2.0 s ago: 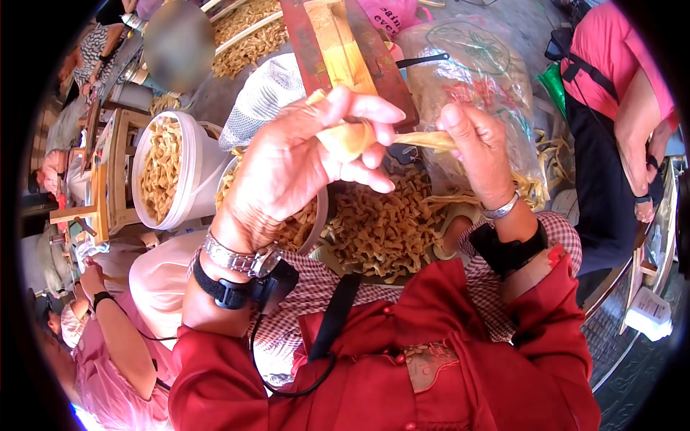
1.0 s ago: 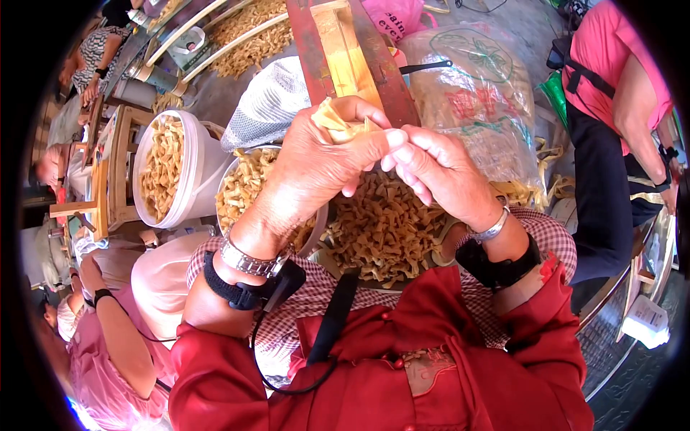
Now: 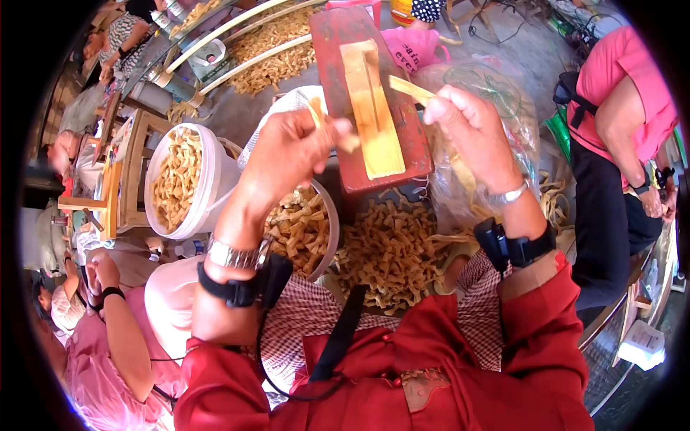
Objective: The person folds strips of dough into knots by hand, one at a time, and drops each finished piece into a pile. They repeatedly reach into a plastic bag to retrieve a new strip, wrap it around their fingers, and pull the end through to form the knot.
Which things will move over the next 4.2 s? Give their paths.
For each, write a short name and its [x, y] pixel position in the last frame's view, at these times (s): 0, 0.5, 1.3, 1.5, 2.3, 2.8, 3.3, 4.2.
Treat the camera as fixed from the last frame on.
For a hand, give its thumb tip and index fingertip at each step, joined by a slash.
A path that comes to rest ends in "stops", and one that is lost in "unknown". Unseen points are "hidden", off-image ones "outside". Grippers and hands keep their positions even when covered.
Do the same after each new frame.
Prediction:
pale yellow dough strip: [415, 93] [450, 215] [402, 191] [415, 199] [400, 188] [387, 174] [357, 154] [403, 104]
left hand: [345, 126]/[339, 146] [443, 217]/[438, 235] [397, 196]/[381, 174] [422, 190]/[417, 152] [409, 163]/[422, 149] [342, 111]/[398, 143] [399, 163]/[397, 158] [350, 117]/[347, 123]
right hand: [428, 105]/[428, 119] [332, 332]/[349, 316] [419, 199]/[413, 193] [426, 198]/[422, 172] [430, 176]/[424, 158] [442, 182]/[453, 187] [400, 191]/[397, 187] [422, 112]/[425, 117]

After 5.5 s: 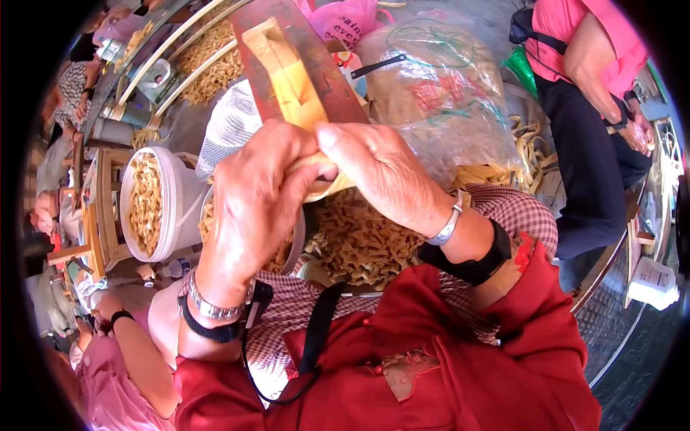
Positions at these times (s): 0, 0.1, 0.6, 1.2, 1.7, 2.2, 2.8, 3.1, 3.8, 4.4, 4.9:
pale yellow dough strip: [323, 178] [306, 183] [306, 150] [339, 186] [296, 149] [285, 98] [300, 72] [328, 181] [336, 151] [306, 154] [319, 151]
left hand: [317, 163]/[306, 153] [314, 147]/[302, 141] [334, 143]/[343, 108] [315, 130]/[367, 148] [339, 152]/[338, 138] [229, 88]/[236, 88] [253, 104]/[258, 124] [320, 148]/[332, 182] [323, 143]/[323, 131] [283, 125]/[307, 83] [327, 117]/[355, 100]
right hand: [321, 131]/[327, 162] [316, 145]/[313, 148] [332, 141]/[333, 131] [420, 113]/[370, 134] [346, 154]/[347, 160] [337, 94]/[357, 107] [320, 74]/[336, 86] [279, 267]/[294, 253] [342, 106]/[342, 133] [321, 131]/[316, 107] [339, 123]/[343, 97]

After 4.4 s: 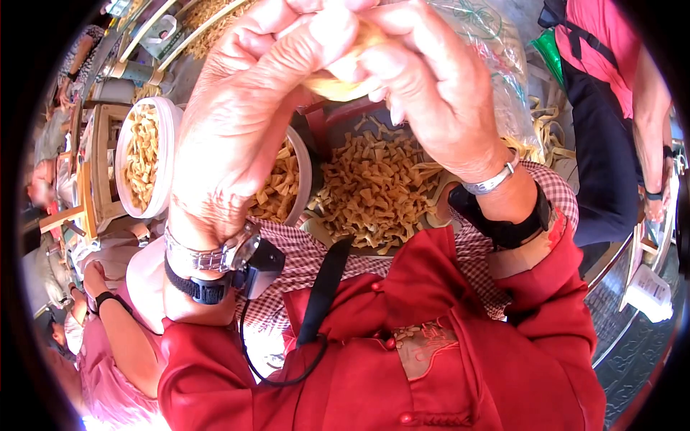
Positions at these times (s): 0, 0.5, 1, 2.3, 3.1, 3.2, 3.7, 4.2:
pale yellow dough strip: [347, 67] [356, 75] [351, 65] [352, 12] [361, 103] [394, 93] [362, 108] [362, 82]
left hand: [333, 16]/outside [384, 25]/[405, 24] [263, 6]/[344, 24] [284, 15]/[286, 30] [393, 104]/[399, 107] [381, 113]/[390, 114] [341, 87]/[344, 76] [350, 74]/[351, 69]
right hand: [370, 43]/[360, 23] [383, 47]/[384, 27] [446, 48]/[431, 55] [377, 12]/[380, 12] [361, 142]/[358, 132] [430, 59]/[405, 48] [369, 77]/[373, 95] [383, 91]/[378, 63]

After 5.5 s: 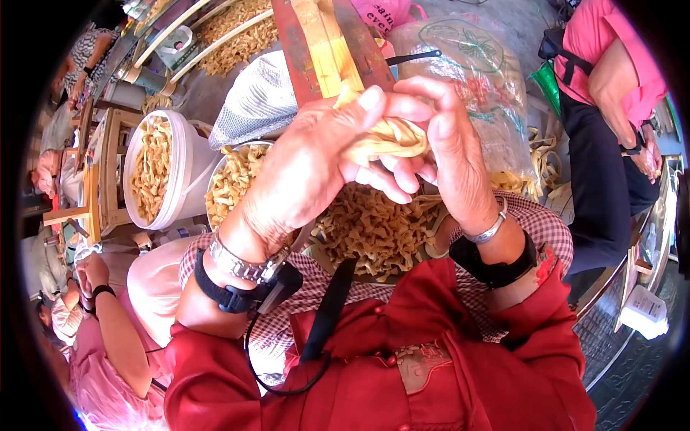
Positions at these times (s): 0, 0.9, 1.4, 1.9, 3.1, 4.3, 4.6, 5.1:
pale yellow dough strip: [385, 137] [361, 127] [349, 113] [336, 109] [363, 53] [400, 105] [376, 112] [365, 134]
left hand: [369, 81]/[418, 115] [341, 79]/[365, 118] [294, 60]/[368, 107] [263, 52]/[343, 96] [295, 45]/[298, 57] [375, 105]/[378, 133] [371, 134]/[371, 120] [361, 129]/[363, 112]
right hand: [436, 107]/[408, 92] [403, 135]/[417, 125] [408, 138]/[417, 131] [417, 131]/[421, 130] [393, 62]/[399, 58] [405, 121]/[403, 111] [398, 98]/[390, 112] [378, 113]/[379, 123]

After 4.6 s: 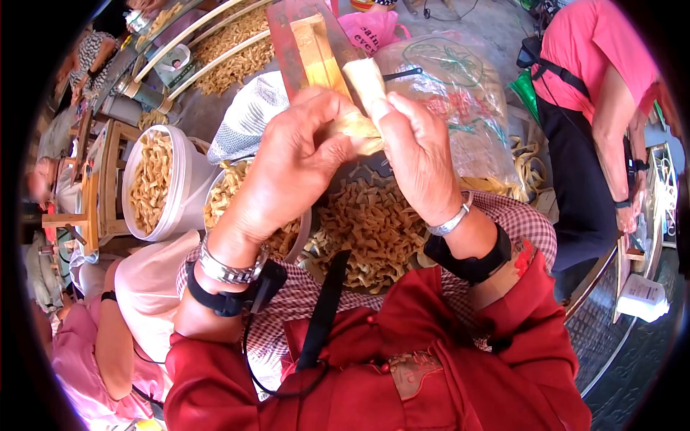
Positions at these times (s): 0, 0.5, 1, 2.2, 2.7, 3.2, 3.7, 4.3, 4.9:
pale yellow dough strip: [361, 119] [352, 137] [368, 133] [358, 136] [337, 120] [369, 169] [336, 278] [377, 260] [365, 252]
left hand: [357, 137]/[357, 124] [349, 133]/[351, 118] [363, 149]/[383, 94] [350, 113]/[357, 128] [290, 94]/[298, 97] [294, 120]/[356, 144] [330, 294]/[379, 284] [378, 287]/[391, 265] [360, 233]/[364, 235]
right hand: [379, 106]/[373, 119] [363, 117]/[364, 129] [398, 99]/[375, 124] [384, 148]/[395, 143] [398, 144]/[408, 145] [411, 140]/[411, 125] [361, 250]/[333, 197] [372, 255]/[358, 234] [371, 274]/[378, 271]

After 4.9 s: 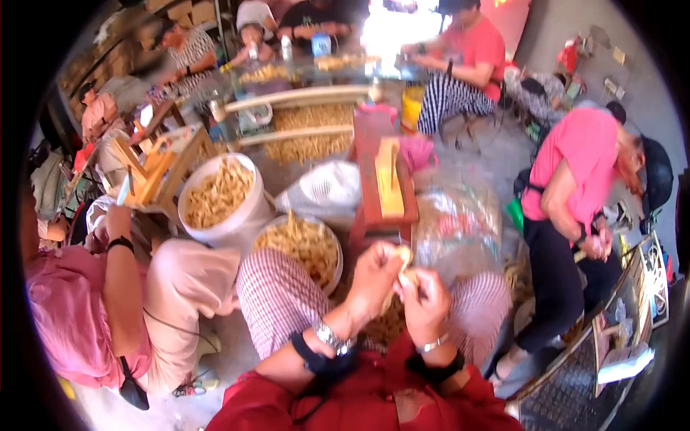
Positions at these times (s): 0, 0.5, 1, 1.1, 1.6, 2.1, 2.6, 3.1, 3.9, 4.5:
pale yellow dough strip: [403, 264] [399, 259] [397, 268] [401, 269] [406, 274] [399, 274] [402, 289] [410, 290] [423, 281] [421, 287]
left hand: [403, 253]/[404, 257] [401, 261]/[406, 262] [398, 268]/[401, 270] [401, 273]/[405, 274] [402, 282]/[405, 268] [400, 275]/[401, 272] [403, 288]/[406, 282] [403, 298]/[412, 288] [401, 290]/[398, 282] [399, 289]/[398, 290]
right hand: [404, 277]/[409, 275] [408, 270]/[411, 263] [405, 277]/[409, 274] [408, 273]/[413, 264] [406, 272]/[413, 270] [416, 271]/[408, 266] [413, 279]/[402, 281] [427, 271]/[422, 276] [409, 281]/[405, 285] [438, 267]/[419, 283]

